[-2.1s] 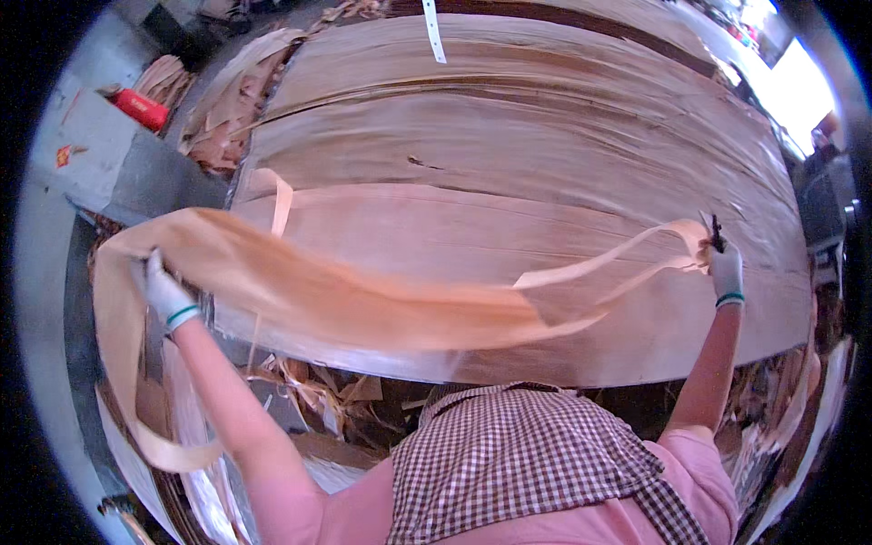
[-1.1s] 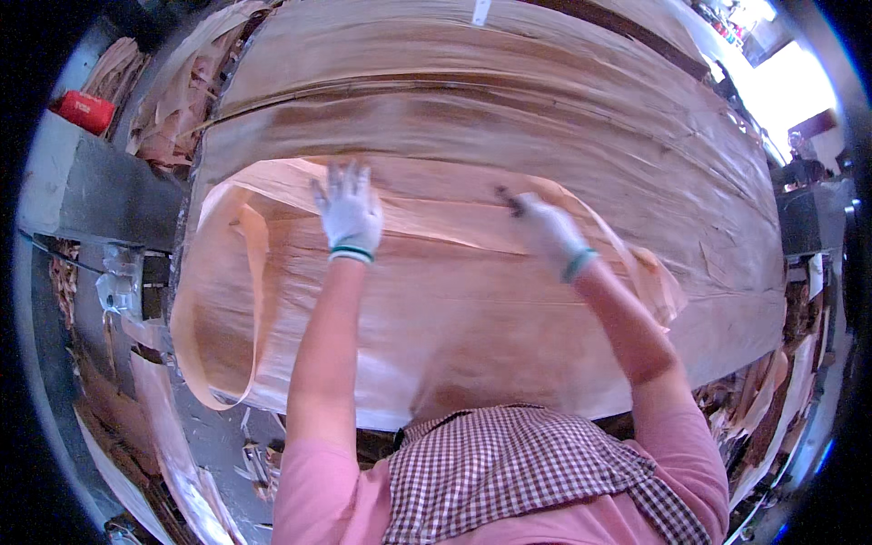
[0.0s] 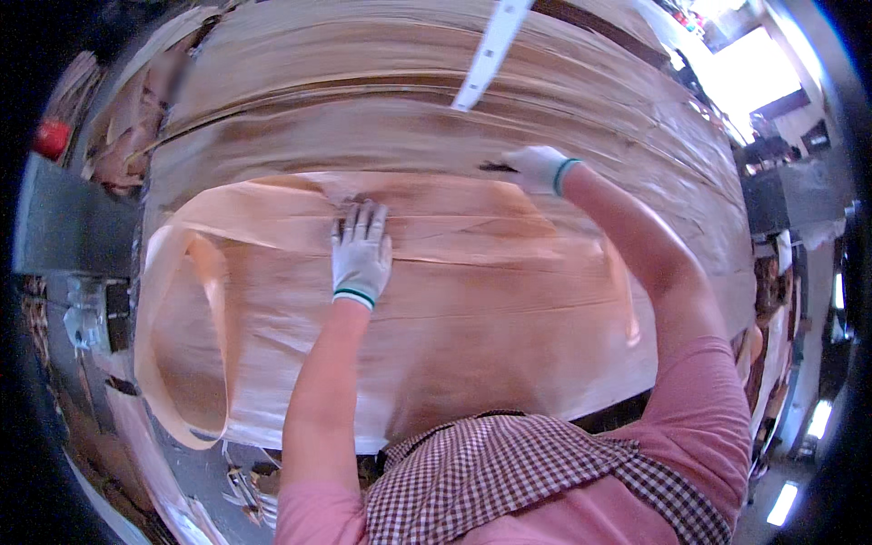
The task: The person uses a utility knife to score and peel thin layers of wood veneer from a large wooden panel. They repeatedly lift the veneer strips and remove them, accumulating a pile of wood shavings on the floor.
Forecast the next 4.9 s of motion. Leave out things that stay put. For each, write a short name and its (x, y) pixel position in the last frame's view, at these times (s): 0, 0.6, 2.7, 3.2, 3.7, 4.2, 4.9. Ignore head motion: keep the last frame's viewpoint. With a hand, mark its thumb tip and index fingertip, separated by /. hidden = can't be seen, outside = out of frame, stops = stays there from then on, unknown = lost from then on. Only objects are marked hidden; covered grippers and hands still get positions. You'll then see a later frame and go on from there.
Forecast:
black utility knife: (499, 168) (523, 237) (421, 478) (470, 338) outside (357, 363) (414, 424)
long wood veneer strip: (375, 215) (384, 215) (133, 390) (150, 334) stops
white perforated tape strip: (490, 54) (490, 54) (490, 54) (490, 54) outside (336, 212) (284, 358)
left hand: (386, 238)/(381, 205) (384, 238)/(383, 208) (201, 438)/(203, 436) (248, 447)/(260, 443) (277, 401)/(291, 384) outside (190, 235)/(177, 190)
right hand: (507, 175)/(498, 167) (527, 250)/(537, 248) (403, 470)/(392, 455) (434, 316)/(429, 274) outside (328, 365)/(330, 368) (389, 435)/(392, 433)

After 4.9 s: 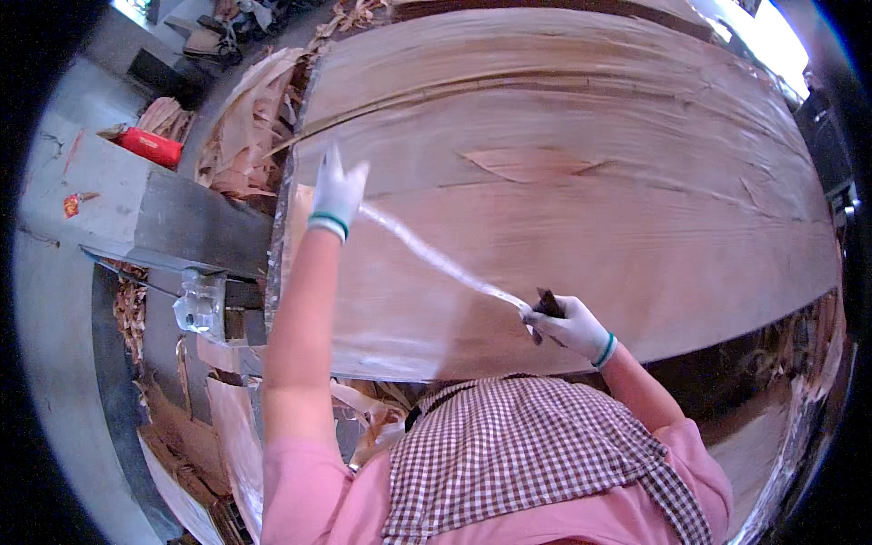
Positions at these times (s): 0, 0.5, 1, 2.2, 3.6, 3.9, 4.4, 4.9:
black utility knife: (549, 308) (413, 294) (417, 292) (343, 233) (325, 240) (344, 249) (443, 215) (466, 203)
white perforated tape strip: (439, 262) (384, 301) (357, 264) (310, 223) (300, 221) (328, 243) (398, 248) (411, 248)
left hand: (371, 161)/(357, 136) (401, 311)/(409, 285) (361, 297)/(375, 291) (296, 207)/(298, 213) (316, 237)/(293, 210) (325, 233)/(328, 218) (363, 208)/(366, 190) (418, 216)/(426, 196)
right hand: (528, 316)/(529, 325) (393, 291)/(393, 308) (396, 277)/(399, 305) (320, 239)/(328, 228) (309, 237)/(312, 239) (329, 250)/(330, 253) (425, 204)/(426, 211) (450, 205)/(456, 212)

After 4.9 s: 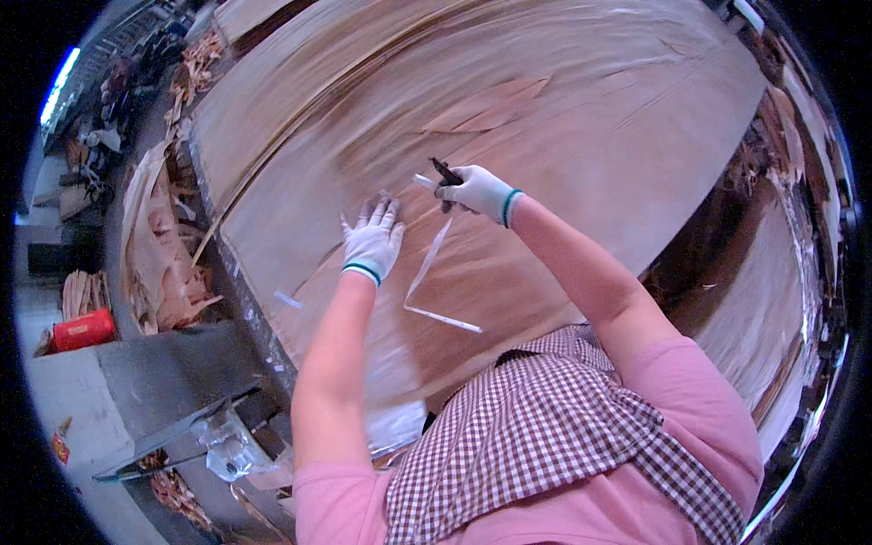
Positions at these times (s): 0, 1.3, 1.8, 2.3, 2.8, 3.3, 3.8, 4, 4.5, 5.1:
black utility knife: (450, 181) (626, 156) (526, 184) (543, 153) (547, 116) (570, 132) (649, 82) (655, 91) (675, 73) (703, 72)
white perforated tape strip: (428, 262) (602, 151) (493, 174) (519, 149) (527, 85) (563, 129) (640, 60) (647, 80) (669, 59) (673, 68)
left hand: (399, 226)/(392, 201) (549, 138)/(545, 130) (418, 118)/(404, 105) (457, 152)/(446, 129) (506, 104)/(493, 84) (526, 123)/(509, 91) (631, 73)/(616, 48) (631, 80)/(620, 68) (662, 72)/(656, 51) outside
right hand: (435, 192)/(443, 197) (614, 172)/(601, 174) (511, 187)/(510, 196) (528, 160)/(525, 168) (527, 101)/(525, 105) (572, 138)/(574, 140) (637, 70)/(636, 79) (645, 79)/(642, 87) (667, 66)/(664, 71) (697, 73)/(697, 78)

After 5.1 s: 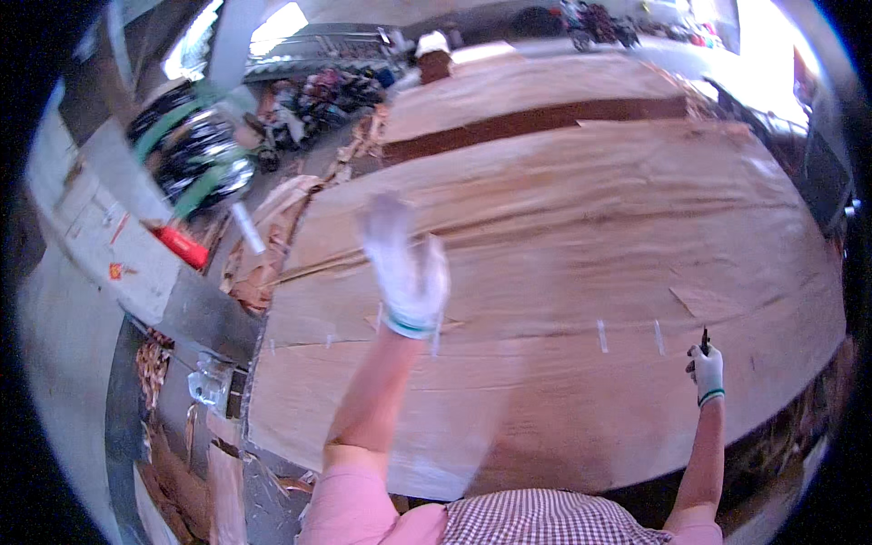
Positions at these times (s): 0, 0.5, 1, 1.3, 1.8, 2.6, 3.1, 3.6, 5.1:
black utility knife: (704, 345) (485, 222) (418, 177) (357, 168) (316, 192) (355, 189) (383, 187) (200, 232) (287, 181)
tape dispenser wrapped in black and green: (193, 147) (193, 147) (189, 138) (160, 179) (204, 155) hidden (59, 206) (84, 256) (182, 137)
left hand: (435, 244)/(416, 210) (317, 164)/(312, 155) (281, 153)/(259, 149) (260, 164)/(246, 149) (243, 202)/(248, 175) (256, 232)/(249, 180) (184, 317)/(158, 271) (90, 365)/(111, 320) (187, 271)/(187, 253)
right hand: (692, 346)/(691, 352) (464, 225)/(467, 235) (384, 169)/(385, 165) (320, 167)/(327, 157) (288, 159)/(283, 161) (309, 77)/(303, 83) (341, 172)/(351, 181) (192, 259)/(176, 247) (271, 186)/(270, 188)

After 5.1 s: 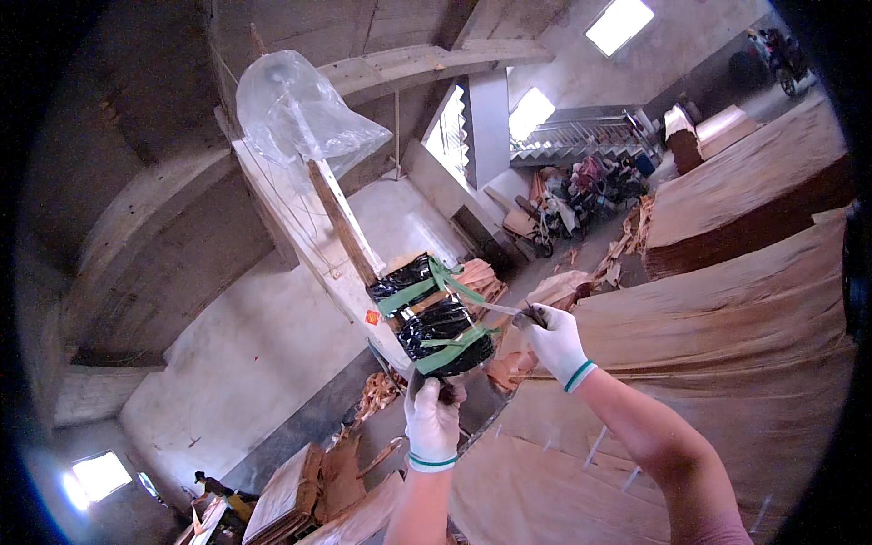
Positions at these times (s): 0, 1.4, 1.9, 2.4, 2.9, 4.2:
black utility knife: (535, 317) (419, 194) (565, 348) (528, 334) outside hidden
tape dispenser wrapped in black and green: (431, 316) (482, 287) (406, 318) (414, 321) (483, 293) hidden
white perforated tape strip: (499, 309) (420, 214) (537, 430) (492, 336) (618, 455) hidden
left hand: (431, 382)/(435, 366) (482, 365)/(463, 339) (394, 379)/(409, 375) (399, 378)/(412, 373) (570, 429)/(569, 406) unknown
right hand: (520, 321)/(520, 320) (408, 216)/(432, 199) (523, 344)/(537, 352) (518, 346)/(522, 338) outside unknown

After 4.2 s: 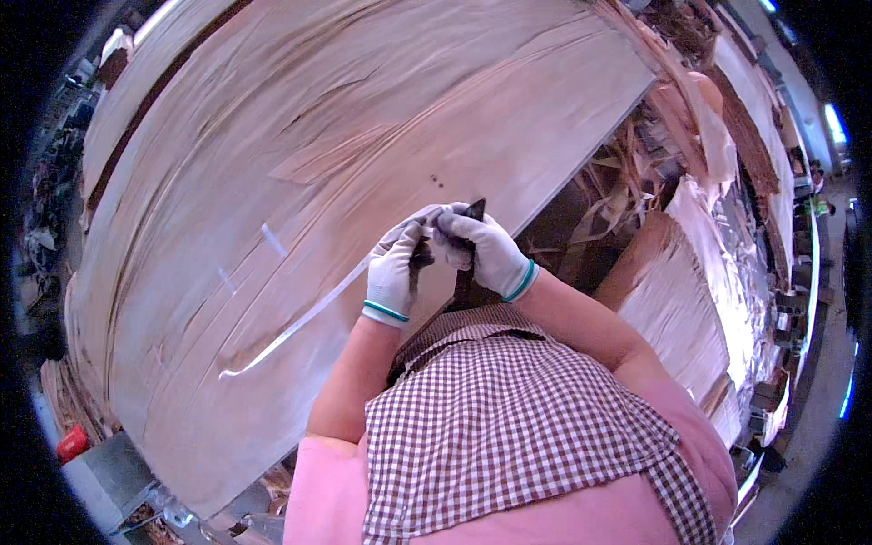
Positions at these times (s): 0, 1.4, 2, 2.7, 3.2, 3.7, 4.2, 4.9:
black utility knife: (469, 248) (526, 219) (525, 218) (524, 224) (526, 223) (509, 188) (469, 167) (392, 214)
white perforated tape strip: (334, 293) (403, 241) (397, 247) (398, 246) (397, 244) (414, 223) (320, 287) (345, 247)
short piece of white tape: hidden (363, 131) (387, 148) (378, 142) (373, 138) stops
left hand: (413, 224)/(424, 217) (347, 125)/(354, 124) (378, 142)/(376, 142) (382, 149)/(369, 129) (382, 146)/(362, 130) (435, 160)/(437, 141) (409, 164)/(418, 156) (289, 212)/(293, 207)
right hand: (452, 215)/(442, 218) (503, 210)/(500, 216) (504, 203)/(499, 210) (505, 208)/(498, 214) (505, 208)/(500, 215) (497, 194)/(495, 206) (437, 140)/(428, 162) (364, 225)/(364, 236)

